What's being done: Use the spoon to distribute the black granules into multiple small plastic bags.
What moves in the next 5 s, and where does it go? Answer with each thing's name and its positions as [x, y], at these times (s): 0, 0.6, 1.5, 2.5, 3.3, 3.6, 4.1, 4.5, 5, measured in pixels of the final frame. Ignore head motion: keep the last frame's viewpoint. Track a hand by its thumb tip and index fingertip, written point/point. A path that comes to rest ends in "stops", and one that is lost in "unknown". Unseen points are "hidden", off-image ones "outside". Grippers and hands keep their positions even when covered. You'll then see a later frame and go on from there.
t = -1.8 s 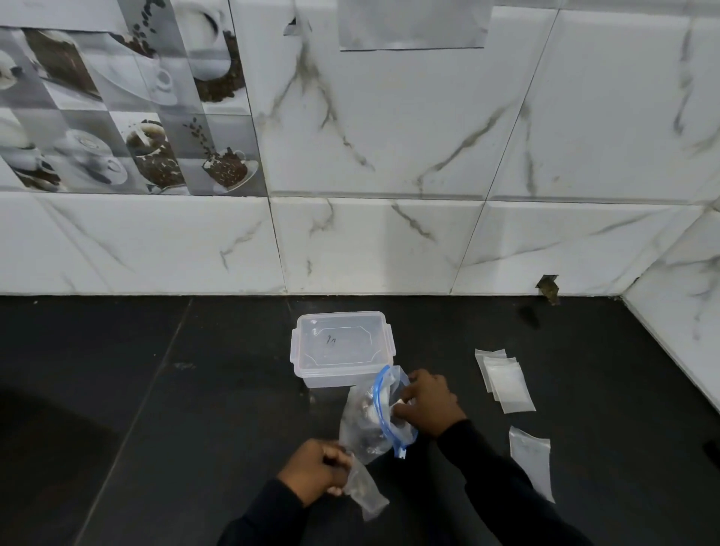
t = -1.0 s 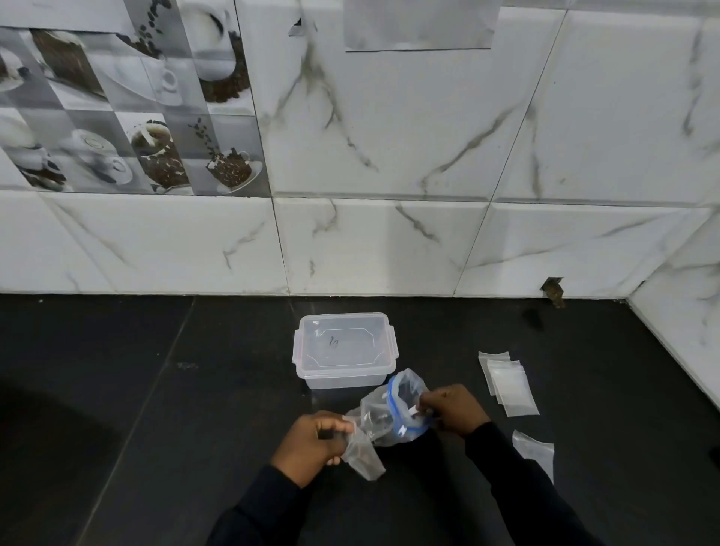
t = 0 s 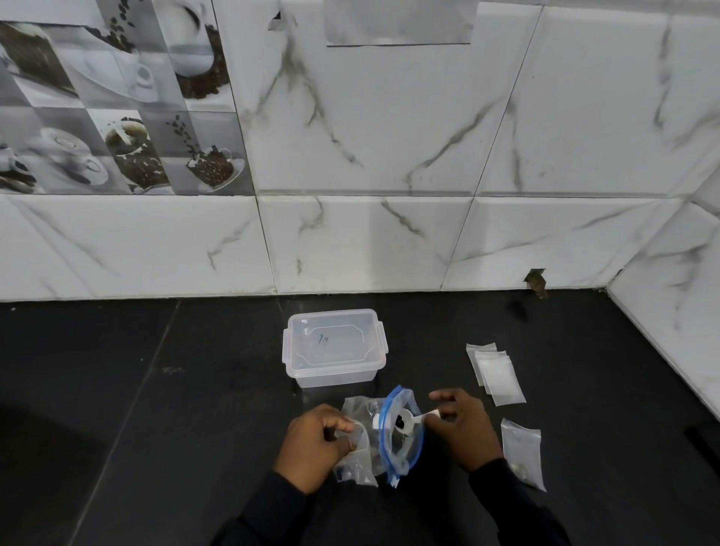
white plastic spoon: [417, 419] [405, 399] [405, 428] stops
small clear zip bag: [356, 456] [360, 441] [348, 447] [405, 353] [538, 449] [539, 454] [528, 452] stops
small clear zip bag: [503, 379] [503, 379] [503, 379] [503, 379] [503, 379] [503, 379] [503, 382] [490, 351] [429, 342]
left hand: [348, 442]/[357, 433] [356, 427]/[369, 416] [331, 427]/[345, 423] [392, 364]/[393, 370] [524, 455]/[516, 471] [528, 454]/[497, 455] [505, 410]/[485, 418] [493, 320]/[492, 320] [427, 343]/[439, 339]
right hand: [423, 421]/[426, 419] [419, 406]/[423, 414] [403, 430]/[410, 437] [413, 340]/[423, 330] [530, 461]/[535, 471] [538, 443]/[554, 442] [509, 399]/[520, 407] [493, 365]/[511, 370] [442, 347]/[437, 349]

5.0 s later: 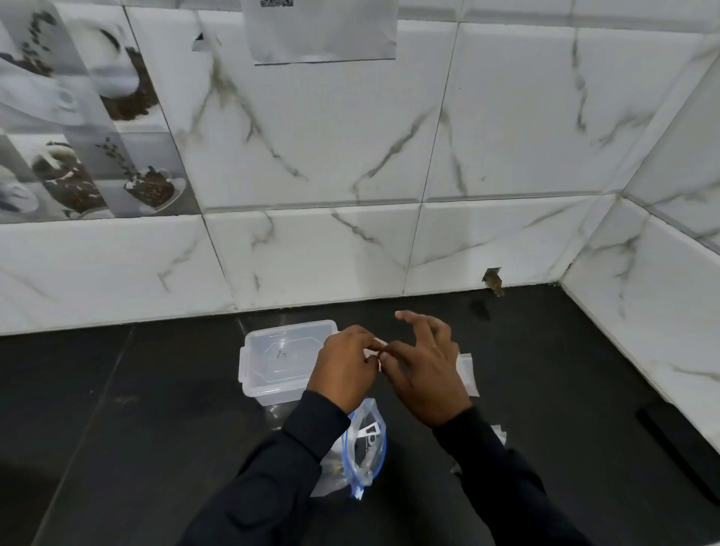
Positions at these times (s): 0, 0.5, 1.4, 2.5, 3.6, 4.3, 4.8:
large clear bag with blue zipper: [356, 453] [356, 453] [334, 427] [332, 433] stops
white plastic spoon: [367, 433] [356, 438] hidden [378, 424] [341, 426] [389, 377] [366, 427]
small clear zip bag: [376, 350] [292, 502] [319, 446] [324, 459] [329, 451] [319, 447] [328, 503]
left hand: [373, 351]/[386, 346] [274, 499]/[282, 489] [302, 433]/[313, 427] [303, 452]/[313, 451] [327, 426]/[332, 414] [306, 431]/[315, 423] [309, 494]/[313, 475]
right hand: [385, 354]/[383, 357] [362, 443]/[361, 426] [369, 428]/[367, 439] [385, 421]/[400, 437] [346, 446]/[352, 442] [398, 391]/[395, 398] [371, 432]/[374, 432]

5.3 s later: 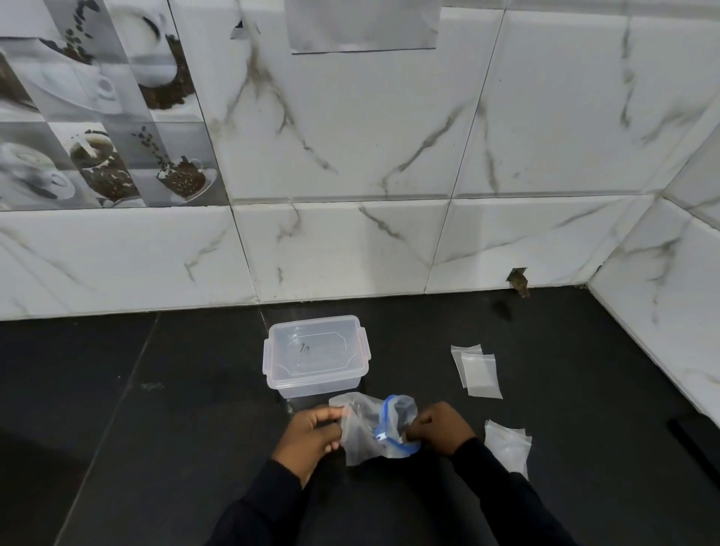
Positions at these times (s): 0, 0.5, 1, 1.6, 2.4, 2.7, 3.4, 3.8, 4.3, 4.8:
large clear bag with blue zipper: [379, 426] [369, 421] [368, 422] [365, 431] stops
white plastic spoon: [391, 421] [391, 418] [395, 417] [399, 416] [368, 395] [386, 388] [388, 415] [398, 418] stops
small clear zip bag: [357, 439] [344, 462] [344, 436] [324, 484] [347, 442] [350, 442] [332, 453] [361, 404] [486, 395] [530, 451]
left hand: [347, 434]/[358, 419] [323, 460]/[339, 441] [333, 436]/[347, 415] [316, 473]/[324, 466] [352, 406]/[356, 396] [345, 409]/[355, 397] [326, 412]/[336, 411] [350, 338]/[350, 334] [433, 366]/[432, 380] [487, 439]/[482, 447]
right hand: [412, 443]/[417, 449] [406, 420]/[411, 428] [404, 428]/[404, 435] [407, 415]/[409, 426] [380, 412]/[385, 412] [397, 403]/[398, 406] [392, 388]/[394, 390] [365, 360]/[366, 371] [481, 365]/[476, 386] [528, 447]/[533, 454]

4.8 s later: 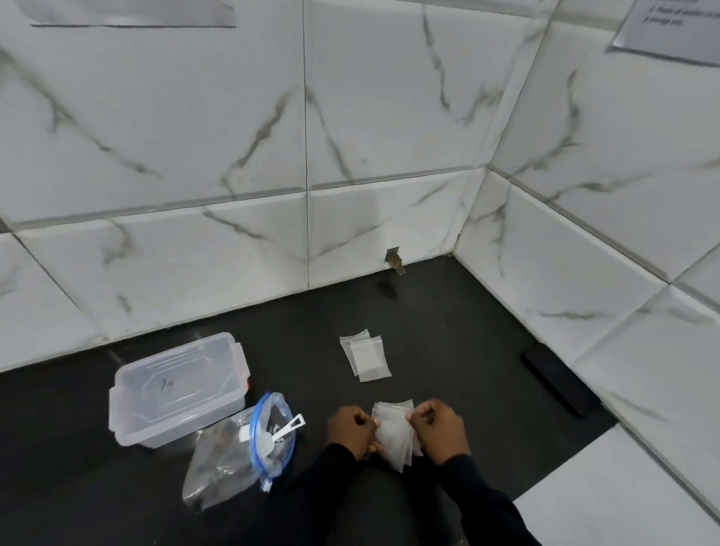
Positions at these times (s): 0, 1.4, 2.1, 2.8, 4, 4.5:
large clear bag with blue zipper: [240, 453] [240, 453] [240, 453] [212, 470] [206, 451] [200, 459]
white plastic spoon: [281, 432] [281, 432] [281, 432] [267, 425] [223, 429] [221, 451]
small clear zip bag: [394, 433] outside stops
small clear zip bag: [370, 359] [289, 381] [154, 417] [213, 516] [210, 501] [173, 519]
left hand: [376, 422]/[372, 432] [273, 383]/[287, 377] [144, 434]/[157, 412] [176, 540]/[192, 528] [197, 493]/[202, 499] [150, 517]/[158, 514]
right hand: [412, 417]/[417, 423] [296, 387]/[287, 378] [283, 395]/[284, 398] [271, 421]/[276, 427] [247, 433]/[236, 420] [242, 458]/[243, 428]

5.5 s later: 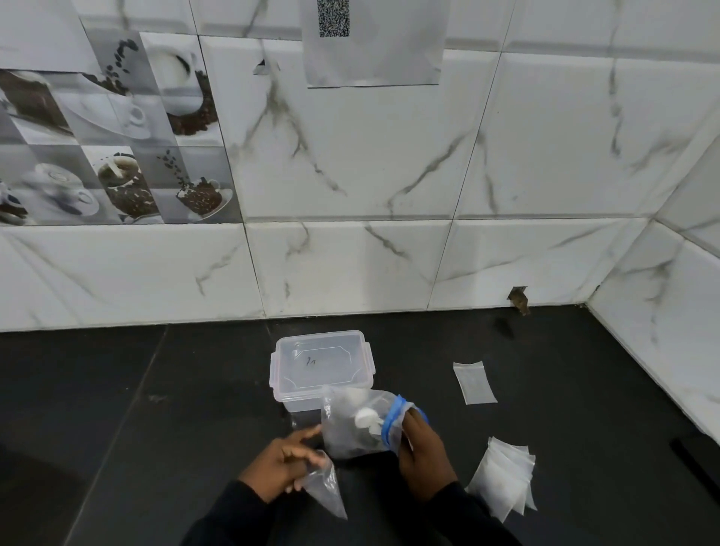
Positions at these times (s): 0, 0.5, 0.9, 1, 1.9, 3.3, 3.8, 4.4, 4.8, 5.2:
large clear bag with blue zipper: [366, 422] [376, 426] [376, 416] [372, 417] [374, 434] [374, 434] [362, 437] [368, 427] [362, 432] [368, 426]
white plastic spoon: [372, 422] [386, 438] [397, 436] [400, 436] [431, 431] [428, 407] [390, 445] hidden hidden hidden
small clear zip bag: [325, 486] [351, 482] [350, 454] [346, 465] [360, 450] [356, 458] [341, 510] [349, 474] [358, 498] [366, 465]
left hand: [313, 465]/[326, 463] [333, 462]/[352, 463] [336, 438]/[350, 434] [328, 450]/[341, 445] [341, 449]/[350, 444] [343, 441]/[345, 437] [344, 491]/[350, 486] [329, 466]/[343, 453] [339, 489]/[351, 487] [346, 466]/[363, 454]
right hand: [395, 431]/[394, 433] [397, 450]/[406, 434] unknown

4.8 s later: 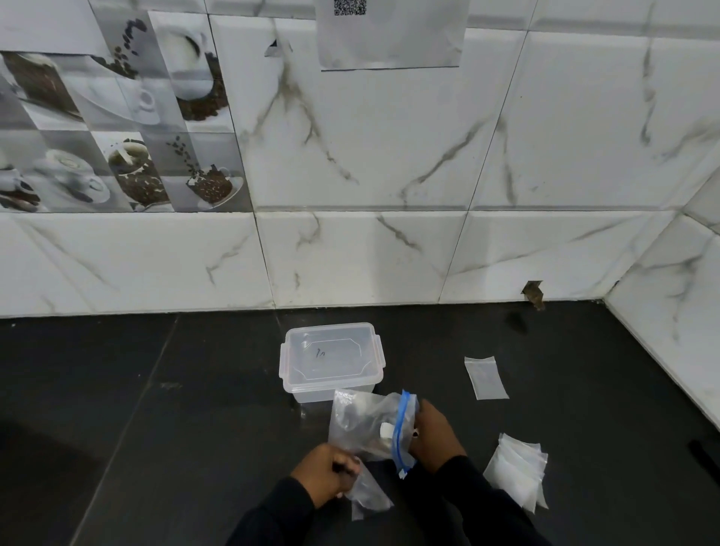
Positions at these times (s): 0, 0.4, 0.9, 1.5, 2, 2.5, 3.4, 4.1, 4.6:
large clear bag with blue zipper: [372, 427] [379, 421] [374, 423] [382, 443] stops
white plastic spoon: hidden hidden hidden [429, 441] [407, 405] [391, 412] [381, 437] hidden hidden
small clear zip bag: [367, 491] [376, 458] [359, 470] [331, 483] [376, 442] [372, 439] [344, 448] [410, 376] [487, 377]
left hand: [348, 481]/[360, 479] [355, 458]/[373, 447] [339, 467]/[349, 459] [326, 477]/[333, 471] [369, 427]/[380, 414] [370, 424]/[378, 408] [344, 433]/[351, 430] [403, 388]/[391, 399] [472, 384]/[463, 392]
right hand: [397, 435]/[405, 414] [398, 439]/[401, 424] [408, 427]/[415, 439] [444, 440]/[446, 452] [415, 410]/[421, 416] [411, 430]/[411, 425] [398, 427]/[401, 415] [447, 354]/[451, 356] [502, 379]/[501, 397]

